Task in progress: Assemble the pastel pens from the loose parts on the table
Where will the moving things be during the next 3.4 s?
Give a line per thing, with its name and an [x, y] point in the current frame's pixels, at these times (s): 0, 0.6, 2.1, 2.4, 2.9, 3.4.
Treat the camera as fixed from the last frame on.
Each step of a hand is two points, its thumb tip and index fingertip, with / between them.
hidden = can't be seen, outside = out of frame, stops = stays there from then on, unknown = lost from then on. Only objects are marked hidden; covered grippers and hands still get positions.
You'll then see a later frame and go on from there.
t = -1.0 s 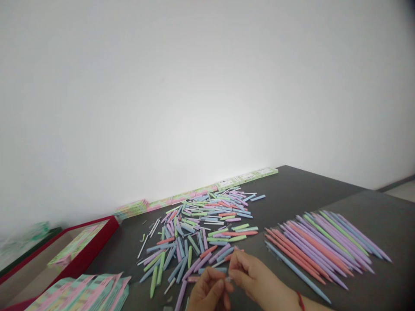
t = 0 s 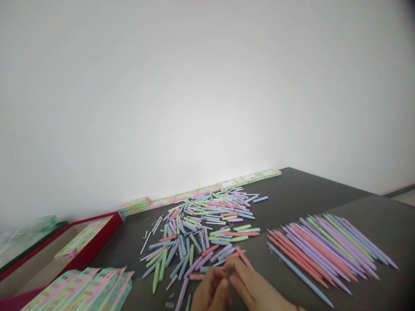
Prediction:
coral pink pen barrel: [196, 277] [211, 279] [230, 280] [203, 261] [201, 260] [213, 274]
coral pink tapered pen half: [232, 256] [232, 256] [232, 256] [232, 257] [230, 257] [248, 265]
left hand: [221, 273]/[222, 274] [201, 281]/[209, 278] [232, 283]/[230, 295] [208, 265]/[208, 273] [204, 258]/[215, 257] [215, 276]/[219, 278]
right hand: [230, 277]/[227, 279] [227, 267]/[226, 273] [238, 254]/[233, 265] [242, 264]/[238, 260] [230, 257]/[232, 259] [249, 263]/[251, 270]

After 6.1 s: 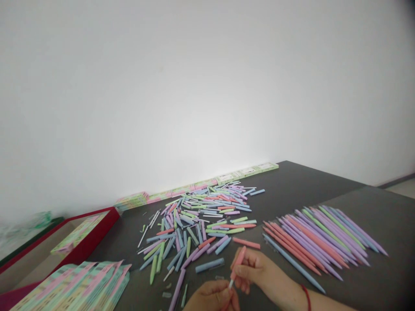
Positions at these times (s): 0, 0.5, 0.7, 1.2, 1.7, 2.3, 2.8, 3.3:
coral pink pen barrel: [226, 298] [217, 304] [219, 308] [228, 292] [225, 286] [228, 292] [218, 277] [211, 272]
coral pink tapered pen half: [239, 262] [238, 261] [237, 259] [238, 261] [249, 240] [253, 238] [243, 247] [240, 256]
white pen refill: [231, 284] [229, 278] [231, 279] [231, 278] [232, 265] [236, 272] [225, 259] [216, 251]
left hand: [231, 288]/[233, 309] [227, 278]/[234, 294] [228, 284]/[234, 294] [231, 281]/[230, 296] [228, 281]/[227, 297] [231, 284]/[231, 301] [222, 272]/[221, 288] [213, 262]/[213, 279]
right hand: [233, 266]/[235, 275] [232, 261]/[237, 273] [231, 264]/[237, 274] [233, 259]/[235, 273] [249, 233]/[250, 243] [252, 231]/[254, 237] [242, 243]/[243, 257] [241, 260]/[238, 249]

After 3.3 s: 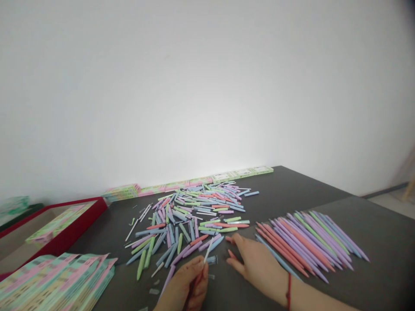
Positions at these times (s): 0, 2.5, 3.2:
coral pink pen barrel: [202, 270] hidden [213, 281]
coral pink tapered pen half: [232, 255] [239, 264] [239, 264]
white pen refill: [209, 249] hidden [224, 263]
right hand: [232, 259]/[230, 247] [223, 234]/[220, 236] [237, 248]/[237, 257]

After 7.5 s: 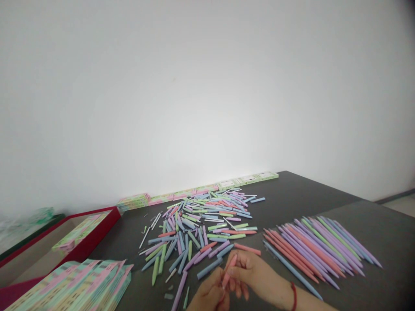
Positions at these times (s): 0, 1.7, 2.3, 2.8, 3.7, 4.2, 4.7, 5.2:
coral pink pen barrel: [220, 296] [220, 284] [225, 300] hidden hidden [225, 279] [223, 262] [230, 262]
coral pink tapered pen half: [229, 271] hidden [237, 256] stops
white pen refill: hidden [225, 259] [233, 269] [235, 267] [251, 276] [263, 285] [276, 295] [276, 295]
left hand: [227, 287]/[227, 292] [222, 274]/[224, 286] [231, 292]/[234, 291] unknown
right hand: [225, 270]/[227, 280] [231, 250]/[228, 256] [228, 266]/[233, 274] [228, 267]/[231, 273] [238, 244]/[240, 265] [226, 288]/[226, 293] [230, 257]/[232, 263] [236, 252]/[240, 260]

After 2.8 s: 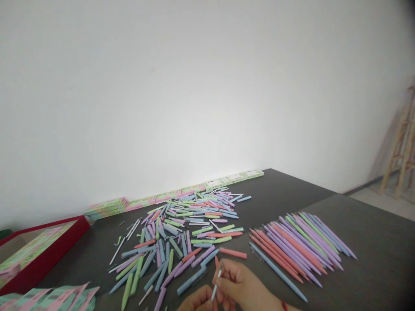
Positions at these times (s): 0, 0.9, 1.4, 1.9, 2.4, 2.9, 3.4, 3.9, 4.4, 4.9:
coral pink pen barrel: hidden hidden [207, 296] [205, 276] [213, 274] [215, 296] [210, 299] stops
coral pink tapered pen half: [217, 262] [217, 262] [217, 262] [217, 262] [217, 262] [217, 262] [224, 265] [215, 282] [212, 284] [212, 278]
white pen refill: [216, 286] [234, 297] [247, 308] outside outside outside outside outside hidden hidden
right hand: [211, 280]/[216, 285] [223, 252]/[225, 274] [209, 302]/[210, 308] [214, 266]/[217, 273] [221, 259]/[225, 268] [225, 274]/[226, 282] [223, 280]/[220, 272] [213, 284]/[212, 286] [219, 280]/[214, 282] [217, 275]/[215, 279]

